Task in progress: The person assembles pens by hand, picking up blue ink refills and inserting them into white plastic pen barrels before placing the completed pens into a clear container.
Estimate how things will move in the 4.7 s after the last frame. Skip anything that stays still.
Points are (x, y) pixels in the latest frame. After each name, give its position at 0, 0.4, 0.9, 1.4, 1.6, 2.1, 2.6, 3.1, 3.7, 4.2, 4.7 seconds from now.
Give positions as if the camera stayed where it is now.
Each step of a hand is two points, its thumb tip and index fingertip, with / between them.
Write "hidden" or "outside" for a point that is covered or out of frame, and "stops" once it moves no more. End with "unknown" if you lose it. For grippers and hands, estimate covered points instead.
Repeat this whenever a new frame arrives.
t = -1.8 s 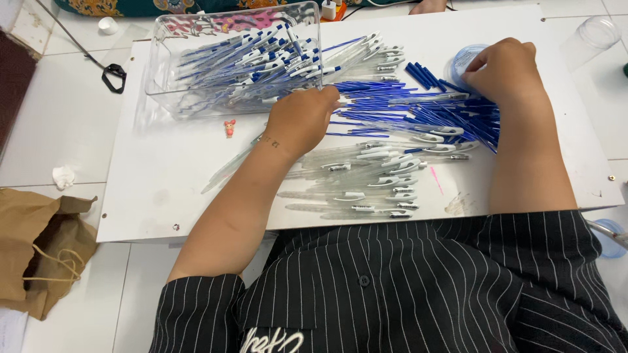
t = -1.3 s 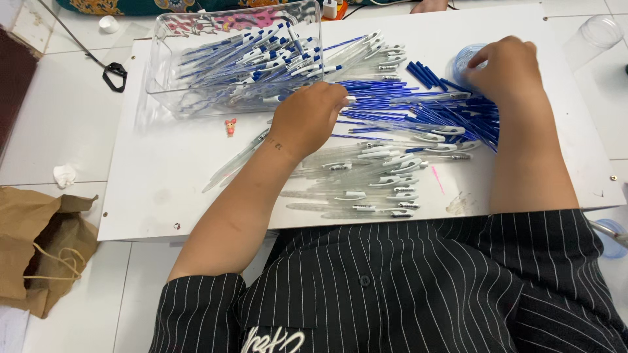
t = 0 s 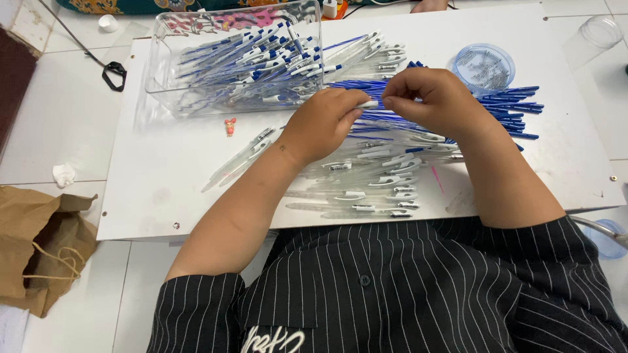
clear pen barrel with white clip: (366, 104) (369, 94) (365, 91) (359, 85) (362, 87) (364, 90) (368, 94) (364, 86) (368, 96) (368, 95) (365, 100)
thin blue ink refill: hidden hidden hidden (414, 62) (415, 70) (438, 56) (415, 78) hidden hidden hidden hidden
dark blue pen plunger: hidden hidden hidden hidden hidden hidden hidden (422, 71) (409, 70) (400, 73) hidden
left hand: (360, 111)/(370, 101) (360, 104)/(372, 90) (354, 103)/(359, 94) (352, 96)/(357, 89) (355, 98)/(361, 94) (358, 100)/(365, 98) (360, 105)/(367, 101) (357, 100)/(360, 87) (359, 108)/(366, 100) (359, 107)/(365, 102) (357, 110)/(362, 107)
right hand: (387, 103)/(386, 102) (397, 73)/(390, 69) (384, 102)/(380, 105) (411, 68)/(406, 60) (424, 69)/(404, 64) (438, 45)/(416, 66) (405, 82)/(391, 64) (411, 75)/(414, 72) (409, 71)/(400, 55) (400, 76)/(403, 68) (384, 85)/(380, 103)

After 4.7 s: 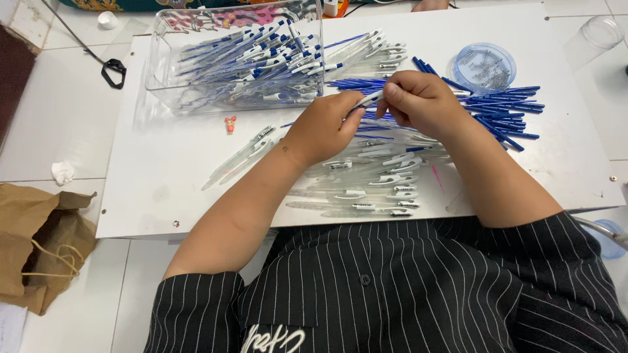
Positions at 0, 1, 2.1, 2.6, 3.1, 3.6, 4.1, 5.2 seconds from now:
clear pen barrel with white clip: (368, 100) (367, 99) (357, 82) (345, 73) (313, 69) hidden hidden hidden
clear pen barrel with white clip: hidden hidden hidden hidden (311, 134) (328, 120) (353, 100) (366, 96)
dark blue pen plunger: hidden hidden (384, 74) (359, 71) (335, 68) hidden hidden hidden
left hand: (359, 110)/(365, 107) (358, 114)/(363, 111) (341, 98)/(348, 76) (330, 84)/(334, 74) (306, 74)/(310, 72) (326, 127)/(312, 127) (344, 109)/(336, 106) (355, 104)/(354, 103)
right hand: (387, 85)/(383, 103) (392, 84)/(392, 95) (396, 81)/(394, 65) (399, 79)/(395, 78) (428, 58)/(426, 56) (474, 50)/(472, 59) (468, 65)/(468, 56) (401, 84)/(394, 84)

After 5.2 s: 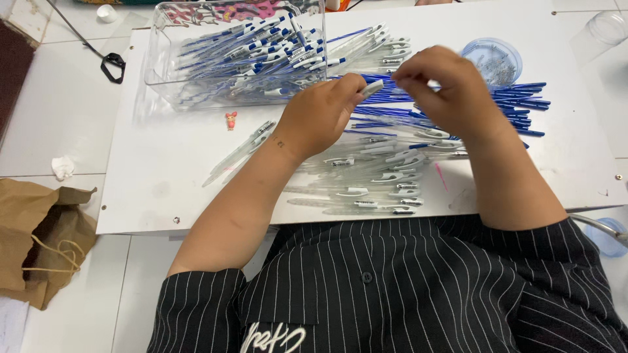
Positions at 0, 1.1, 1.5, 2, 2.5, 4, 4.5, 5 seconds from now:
thin blue ink refill: hidden hidden hidden hidden (425, 61) (400, 79) hidden hidden
dark blue pen plunger: hidden hidden hidden hidden hidden hidden (426, 68) (417, 56)
right hand: (405, 77)/(398, 77) (387, 100)/(386, 98) (391, 103)/(386, 101) (386, 90)/(389, 87) (423, 69)/(414, 61) (405, 89)/(395, 65) (435, 69)/(437, 69) (424, 65)/(423, 64)

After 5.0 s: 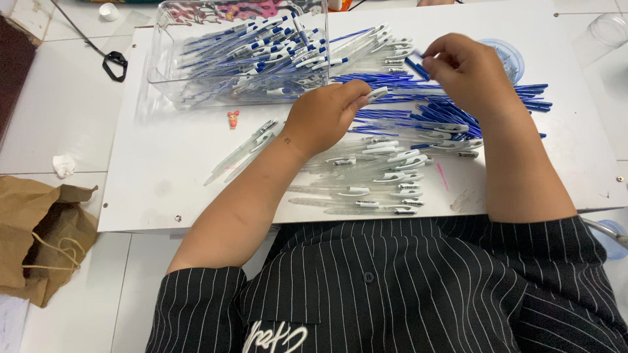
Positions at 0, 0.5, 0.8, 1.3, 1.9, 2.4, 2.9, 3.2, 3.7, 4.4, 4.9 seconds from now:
dark blue pen plunger: (420, 56) (396, 83) (395, 80) (396, 78) (396, 75) hidden hidden hidden (401, 82) hidden hidden
right hand: (427, 64)/(426, 64) (401, 81)/(399, 77) (405, 78)/(400, 77) (387, 90)/(381, 96) (407, 75)/(399, 70) (399, 74)/(397, 86) (397, 67)/(401, 100) (396, 67)/(406, 106) (403, 74)/(402, 82) (402, 70)/(406, 96) (400, 66)/(414, 104)

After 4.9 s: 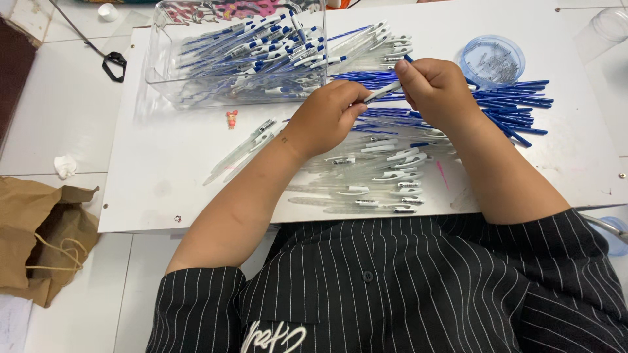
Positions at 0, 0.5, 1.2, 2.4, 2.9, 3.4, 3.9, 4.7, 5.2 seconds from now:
clear pen barrel with white clip: (381, 91) (379, 88) (378, 83) (381, 85) (295, 30) hidden hidden hidden hidden
clear pen barrel with white clip: (238, 151) (238, 151) (238, 151) (238, 151) hidden hidden hidden (357, 99) (367, 92)
left hand: (364, 106)/(367, 103) (362, 102)/(367, 101) (358, 97)/(365, 99) (360, 97)/(368, 90) (283, 47)/(294, 30) (316, 107)/(305, 112) (274, 135)/(277, 132) (351, 99)/(356, 101) (363, 94)/(371, 101)
right hand: (399, 62)/(414, 101) (399, 60)/(407, 97) (400, 70)/(401, 81) (405, 56)/(405, 91) (458, 30)/(456, 39) (477, 35)/(480, 44) (480, 51)/(479, 59) (480, 59)/(475, 64) (400, 72)/(399, 70)

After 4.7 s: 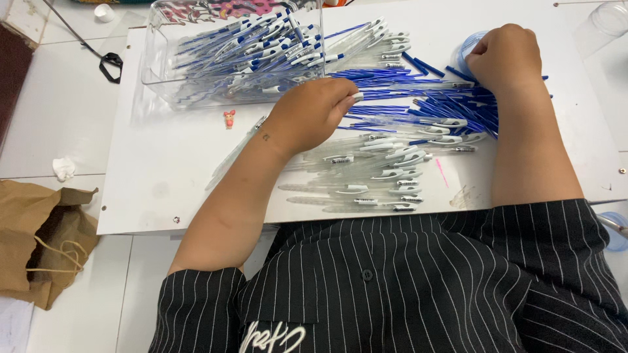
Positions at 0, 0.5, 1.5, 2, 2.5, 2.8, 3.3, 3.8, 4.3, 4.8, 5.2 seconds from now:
clear pen barrel with white clip: (354, 97) (364, 90) (360, 85) (356, 85) (355, 85) (354, 79) (355, 80) (357, 85) (360, 82) (361, 91) (364, 95)
thin blue ink refill: hidden hidden hidden hidden hidden (402, 55) (419, 57) (411, 63) hidden hidden hidden
left hand: (349, 98)/(353, 100) (360, 93)/(368, 99) (355, 89)/(362, 95) (353, 91)/(356, 88) (350, 90)/(355, 84) (349, 85)/(355, 81) (351, 87)/(357, 85) (355, 90)/(360, 88) (354, 88)/(362, 80) (356, 92)/(358, 94) (357, 98)/(358, 98)
right hand: (478, 56)/(473, 62) (397, 70)/(396, 68) (374, 95)/(370, 86) (377, 102)/(379, 103) (382, 98)/(381, 95) (413, 62)/(400, 61) (424, 50)/(405, 57) (410, 61)/(389, 66) (436, 45)/(438, 43) (462, 59)/(464, 56) (453, 63)/(451, 67)

